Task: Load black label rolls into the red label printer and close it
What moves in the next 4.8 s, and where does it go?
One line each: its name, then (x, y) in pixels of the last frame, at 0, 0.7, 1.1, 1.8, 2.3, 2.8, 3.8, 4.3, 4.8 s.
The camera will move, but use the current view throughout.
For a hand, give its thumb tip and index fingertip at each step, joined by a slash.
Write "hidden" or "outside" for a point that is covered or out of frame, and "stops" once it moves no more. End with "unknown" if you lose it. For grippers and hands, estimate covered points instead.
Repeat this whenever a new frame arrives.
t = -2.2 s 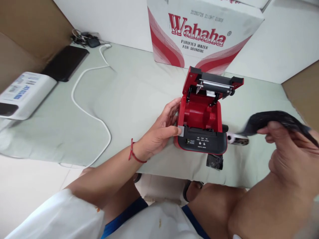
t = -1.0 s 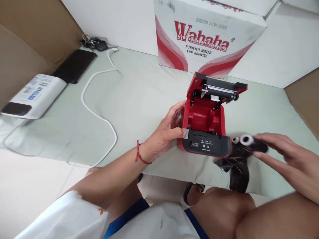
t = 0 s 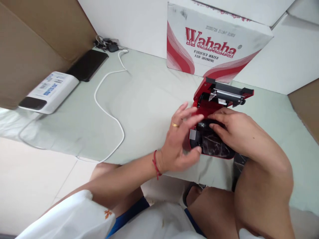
red and black label printer: (212, 114) (211, 120) (211, 122) (212, 123) (213, 127) (212, 128) (212, 128) (213, 125) (212, 125)
black marble-patterned label roll: (212, 134) (208, 131) (211, 136) (218, 148) (221, 134) (220, 134) (219, 139) (223, 126) (250, 132)
left hand: (201, 150)/(205, 120) (208, 158)/(225, 150) (213, 160)/(220, 160) (218, 169)/(220, 158) (193, 132)/(205, 124) (195, 133)/(203, 128) (192, 137)/(187, 102) (196, 136)/(195, 109) (195, 135)/(195, 109)
right hand: (213, 124)/(205, 122) (248, 98)/(248, 84) (256, 107)/(244, 97) (245, 136)/(229, 133) (241, 136)/(228, 134) (237, 139)/(227, 135) (225, 139)/(222, 138) (257, 123)/(259, 129) (269, 130)/(276, 128)

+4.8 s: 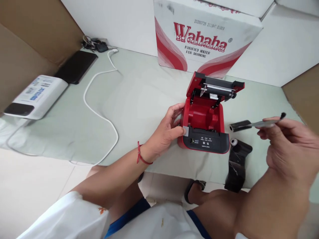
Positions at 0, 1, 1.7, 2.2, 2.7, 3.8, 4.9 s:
red and black label printer: (206, 121) (207, 121) (204, 112) (205, 111) (206, 111) (208, 120) (206, 121)
black marble-patterned label roll: (243, 125) (223, 163) stops
black label roll: (238, 159) (251, 172) (206, 132) (206, 132) (208, 136) (221, 140) (220, 142)
left hand: (189, 131)/(188, 105) (188, 130)/(188, 107) (188, 131)/(188, 108) (187, 131)/(188, 108) (190, 154)/(206, 132) (187, 130)/(200, 108) (190, 131)/(182, 90)
right hand: (263, 122)/(270, 120) (250, 167)/(244, 149) (205, 122)/(198, 120) (204, 119)/(196, 114) (208, 120)/(200, 118) (231, 134)/(215, 125) (218, 134)/(212, 119)

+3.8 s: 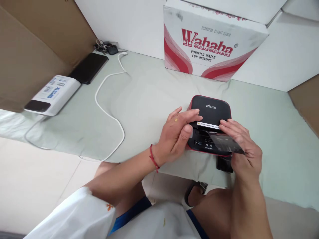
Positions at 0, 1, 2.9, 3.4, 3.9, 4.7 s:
red and black label printer: (210, 122) (209, 123) (208, 122) (208, 123) (208, 123) (210, 113)
black marble-patterned label roll: (225, 164) (225, 164) (225, 164) (231, 141) (286, 196) (209, 129)
black label roll: (223, 142) (223, 144) (248, 160) stops
left hand: (191, 131)/(204, 111) (193, 133)/(187, 93) (193, 131)/(196, 108) (191, 131)/(194, 108) (192, 132)/(194, 108) (196, 142)/(199, 117)
right hand: (233, 136)/(217, 127) (220, 137)/(215, 122) (279, 155)/(267, 148) (227, 134)/(222, 126) (251, 165)/(243, 146) (210, 121)/(199, 115)

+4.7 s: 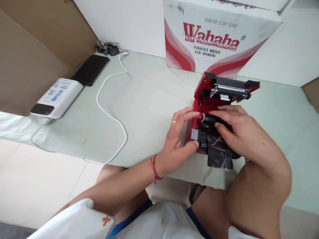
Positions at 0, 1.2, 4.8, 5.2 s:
red and black label printer: (215, 113) (217, 124) (216, 115) (216, 115)
black marble-patterned label roll: (215, 131) (229, 142) (230, 172) (230, 172)
black label roll: (261, 165) (261, 165) hidden (215, 134)
left hand: (201, 145)/(204, 117) (210, 166)/(222, 133) (189, 121)/(190, 108) (197, 167)/(216, 144)
right hand: (216, 121)/(203, 115) (241, 132)/(228, 123) unknown

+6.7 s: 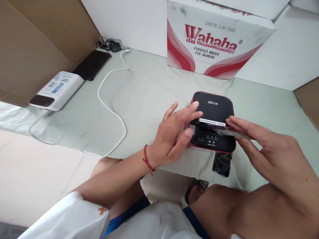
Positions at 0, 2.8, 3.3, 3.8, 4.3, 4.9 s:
red and black label printer: (212, 121) (212, 119) (212, 119) (212, 119) (213, 111) (213, 111)
black marble-patterned label roll: (222, 163) (222, 163) (222, 163) (219, 146) (215, 127) (210, 130)
black label roll: (224, 131) (260, 153) (245, 160) stops
left hand: (191, 138)/(203, 104) (190, 124)/(191, 108) (191, 124)/(191, 108) (187, 128)/(187, 112) (201, 158)/(216, 151) (202, 154)/(217, 159)
right hand: (237, 135)/(226, 121) (270, 159)/(263, 153) (244, 134)/(239, 128) unknown

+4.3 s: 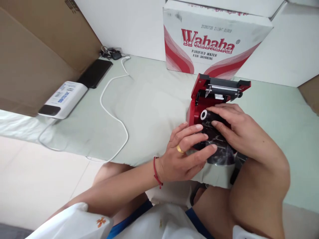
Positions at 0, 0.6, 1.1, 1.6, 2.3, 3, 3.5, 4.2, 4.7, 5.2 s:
red and black label printer: (213, 112) (213, 112) (211, 122) (212, 125) (213, 127) (211, 123) (213, 121) (212, 122) (213, 123) (211, 119)
black marble-patterned label roll: (214, 129) (211, 134) (219, 146) (219, 131) (215, 128) (214, 138) (221, 121) (238, 147) (233, 151) (233, 151)
black label roll: (238, 166) (238, 166) (238, 166) (238, 166) (238, 166) (238, 166) (238, 166) (238, 166) (264, 159) (239, 122)
left hand: (203, 161)/(217, 154) (203, 157)/(218, 162) (205, 156)/(224, 162) (188, 132)/(202, 110) (189, 130)/(194, 107) (195, 135)/(184, 90) (194, 133)/(192, 103) (195, 131)/(193, 104) stops
right hand: (214, 119)/(203, 111) (268, 96)/(271, 77) (244, 122)/(232, 116) (241, 142)/(223, 129) (239, 132)/(232, 120) (225, 139)/(209, 136) (256, 121)/(245, 111) (255, 163)/(241, 155) (261, 158)/(255, 148) (233, 127)/(218, 109)

